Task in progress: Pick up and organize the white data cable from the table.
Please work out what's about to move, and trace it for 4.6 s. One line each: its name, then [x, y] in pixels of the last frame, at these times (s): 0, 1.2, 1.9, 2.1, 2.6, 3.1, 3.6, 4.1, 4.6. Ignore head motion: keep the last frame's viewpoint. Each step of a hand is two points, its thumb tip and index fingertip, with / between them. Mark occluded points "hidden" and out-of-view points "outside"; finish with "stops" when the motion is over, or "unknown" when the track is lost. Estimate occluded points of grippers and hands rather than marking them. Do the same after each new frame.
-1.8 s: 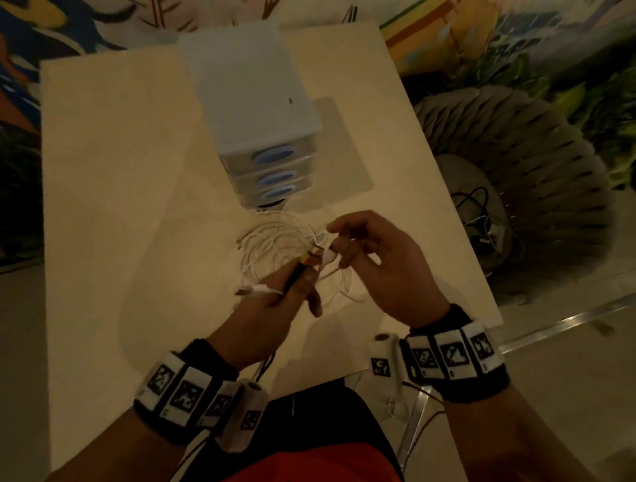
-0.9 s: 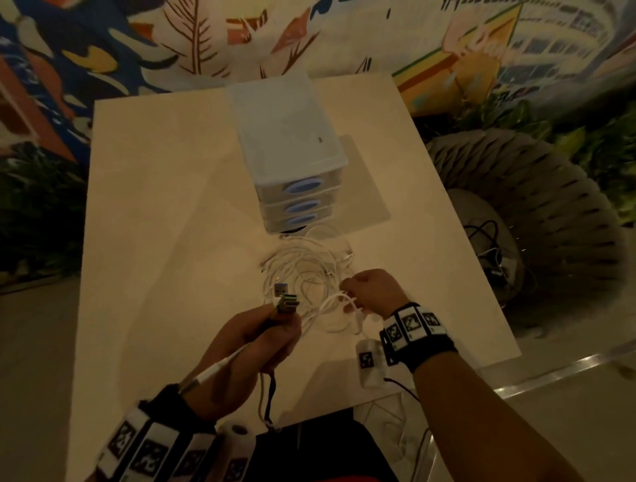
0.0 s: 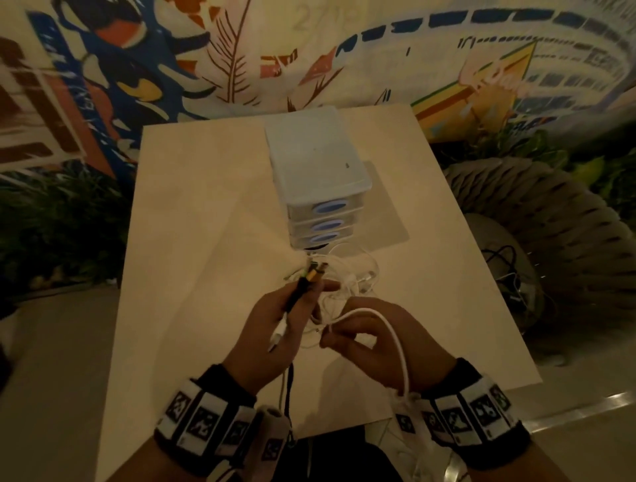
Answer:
bundle of black and white cables: [298, 293] [245, 267] [265, 286] [277, 296] [268, 310] [268, 337] [280, 315] [273, 318] [266, 347]
white data cable: [363, 312] [342, 371] [312, 395] [304, 401] [286, 387] [291, 387] [306, 384] [312, 414] [316, 380]
left hand: [314, 285]/[332, 290] [255, 259]/[270, 286] [290, 279]/[270, 318] [302, 285]/[285, 321] [298, 295]/[285, 332] [289, 308]/[313, 294] [297, 297]/[318, 305] [285, 265]/[274, 303] [264, 271]/[249, 305]
right hand: [325, 333]/[325, 337] [424, 440]/[422, 446] [375, 462]/[371, 433] [348, 394]/[344, 343] [267, 272]/[260, 269] [246, 306]/[221, 296] [291, 313]/[297, 256] [288, 371]/[292, 397] [346, 424]/[359, 449]

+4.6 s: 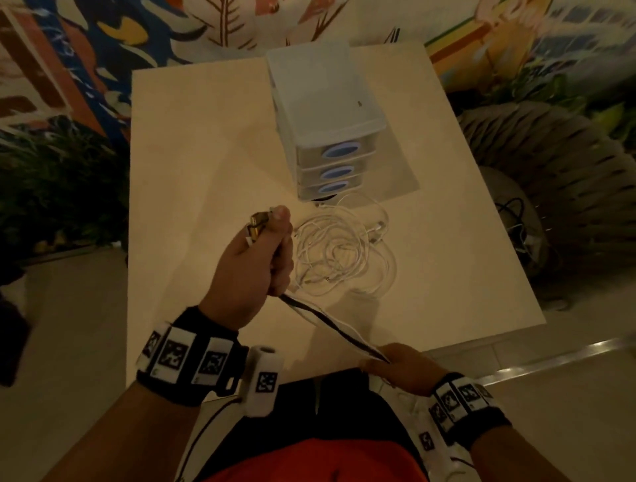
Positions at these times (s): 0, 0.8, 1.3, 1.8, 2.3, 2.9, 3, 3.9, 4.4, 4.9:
bundle of black and white cables: [282, 290] [285, 289] [281, 289] [304, 283] [315, 263] [245, 238] [247, 243] [300, 264] [276, 239] [243, 233]
white data cable: hidden [368, 234] [384, 225] [398, 192] [339, 204] [309, 204] [294, 210] [357, 195] [310, 206] [301, 189]
left hand: [281, 209]/[267, 246] [290, 220]/[275, 254] [282, 224]/[271, 258] [321, 220]/[314, 245] [329, 202]/[340, 212] [220, 163]/[240, 200] [230, 169]/[246, 205] [313, 194]/[324, 202] [281, 161]/[298, 171] [229, 156]/[251, 154]
right hand: [359, 363]/[372, 383] [373, 230]/[373, 217] [396, 215]/[400, 211] [414, 184]/[415, 181] [342, 222]/[349, 166] [399, 226]/[388, 228] [403, 215]/[389, 215] [334, 208]/[336, 161] [330, 200]/[332, 227] [340, 207]/[341, 210]

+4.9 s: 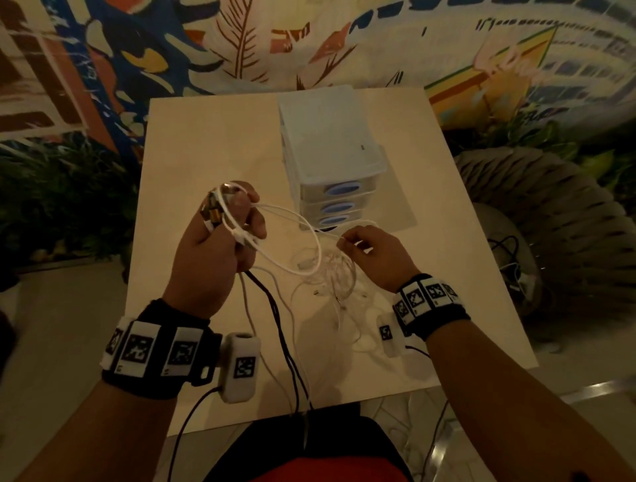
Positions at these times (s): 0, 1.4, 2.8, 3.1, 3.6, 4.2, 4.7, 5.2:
bundle of black and white cables: [245, 270] [262, 298] [256, 319] [246, 311] [212, 272] [264, 298] [258, 294] [244, 265]
white data cable: [303, 227] [298, 229] [300, 257] [296, 264] [300, 280] [285, 286] [354, 228] [337, 252]
left hand: [238, 197]/[259, 199] [304, 225]/[289, 226] [317, 265]/[279, 276] [290, 233]/[263, 261] [211, 177]/[196, 210] [309, 208]/[312, 246] [316, 231]/[268, 250] [246, 162]/[259, 214]
right hand: [340, 243]/[341, 245] [308, 219]/[304, 216] [314, 233]/[310, 234] [356, 218]/[351, 220] [476, 370]/[465, 375] [375, 299]/[367, 301] [397, 233]/[398, 276] [456, 313]/[481, 343]

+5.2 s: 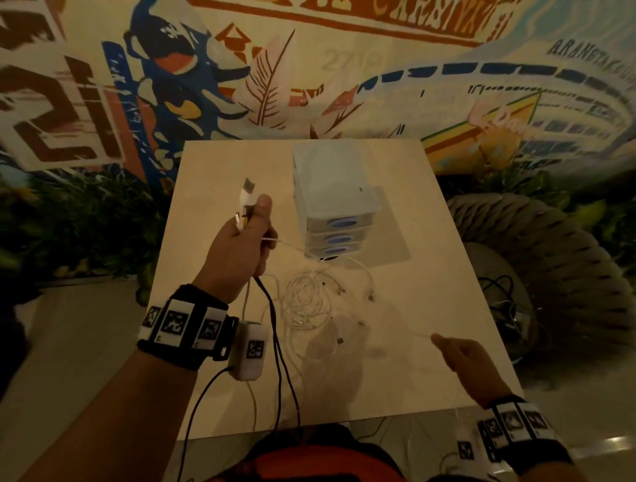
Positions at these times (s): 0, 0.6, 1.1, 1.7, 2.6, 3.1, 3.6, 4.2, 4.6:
bundle of black and white cables: [256, 278] [260, 283] [296, 305] [259, 321] [281, 332] [257, 336] [261, 326] [286, 296] [254, 273]
white data cable: [333, 273] [300, 353] [315, 372] [302, 358] hidden hidden hidden hidden hidden
white data cable: [364, 268] [364, 268] [364, 268] [364, 268] [364, 268] [358, 280] [368, 294] [315, 198] [294, 243]
left hand: [265, 198]/[272, 239] [261, 214]/[273, 240] [308, 247]/[308, 265] [260, 244]/[262, 270] [277, 270]/[285, 296] [251, 275]/[261, 300] [264, 271]/[278, 283] [306, 230]/[309, 252] [250, 189]/[267, 223]
right hand: [437, 334]/[460, 364] [405, 433]/[405, 433] [281, 317]/[282, 336] [333, 409]/[361, 434] [365, 287]/[378, 279] [365, 292]/[375, 290] [377, 258]/[380, 257] [326, 228]/[341, 160] [306, 276]/[304, 288]

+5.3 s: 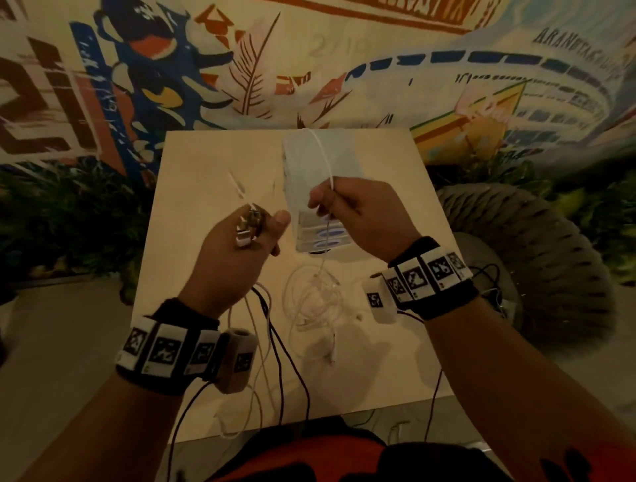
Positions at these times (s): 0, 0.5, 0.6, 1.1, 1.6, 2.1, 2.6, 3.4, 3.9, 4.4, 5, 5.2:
bundle of black and white cables: [254, 288] [262, 272] [252, 264] [238, 270] [254, 282] [271, 297] [292, 313] [301, 313] [310, 324] [313, 326] [311, 296] [282, 281]
white data cable: [326, 169] [298, 222] [297, 218] [404, 245] [383, 262] [354, 287] [309, 325] [311, 261] [325, 273] [329, 263] hidden hidden
left hand: [283, 213]/[273, 244] [270, 184]/[260, 218] [250, 173]/[248, 204] [244, 176]/[233, 217] unknown
right hand: [320, 185]/[314, 202] [315, 242]/[318, 259] [334, 243]/[334, 262] [426, 280]/[415, 302] unknown

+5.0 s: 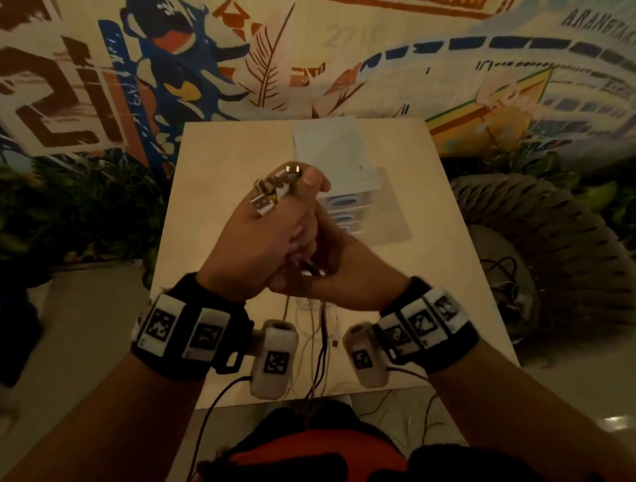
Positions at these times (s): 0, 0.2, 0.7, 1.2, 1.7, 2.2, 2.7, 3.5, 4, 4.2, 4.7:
bundle of black and white cables: [306, 264] [280, 252] [270, 308] [281, 326] [288, 335] [304, 340] [289, 342] [295, 325] [291, 319] stops
white data cable: [296, 283] [296, 283] [296, 283] [322, 275] [326, 266] [334, 252] [324, 250] [330, 236] [325, 236] [325, 239] [327, 253]
left hand: [311, 173]/[321, 199] [274, 168]/[294, 190] [269, 234]/[267, 258] [296, 264]/[291, 284] [310, 281]/[317, 294] [337, 292]/[338, 302] [312, 291]/[315, 297] [325, 279]/[327, 281] [316, 274]/[320, 279] [313, 270]/[316, 274] [319, 269]/[320, 276]
right hand: [279, 277]/[272, 214] [286, 285]/[295, 306] [344, 419]/[361, 424] [329, 333]/[345, 339] [339, 314]/[339, 316] [364, 287]/[344, 304] [348, 277]/[342, 281] [339, 285]/[335, 286] [329, 290]/[323, 286] [330, 285]/[328, 284] [331, 252]/[331, 261]

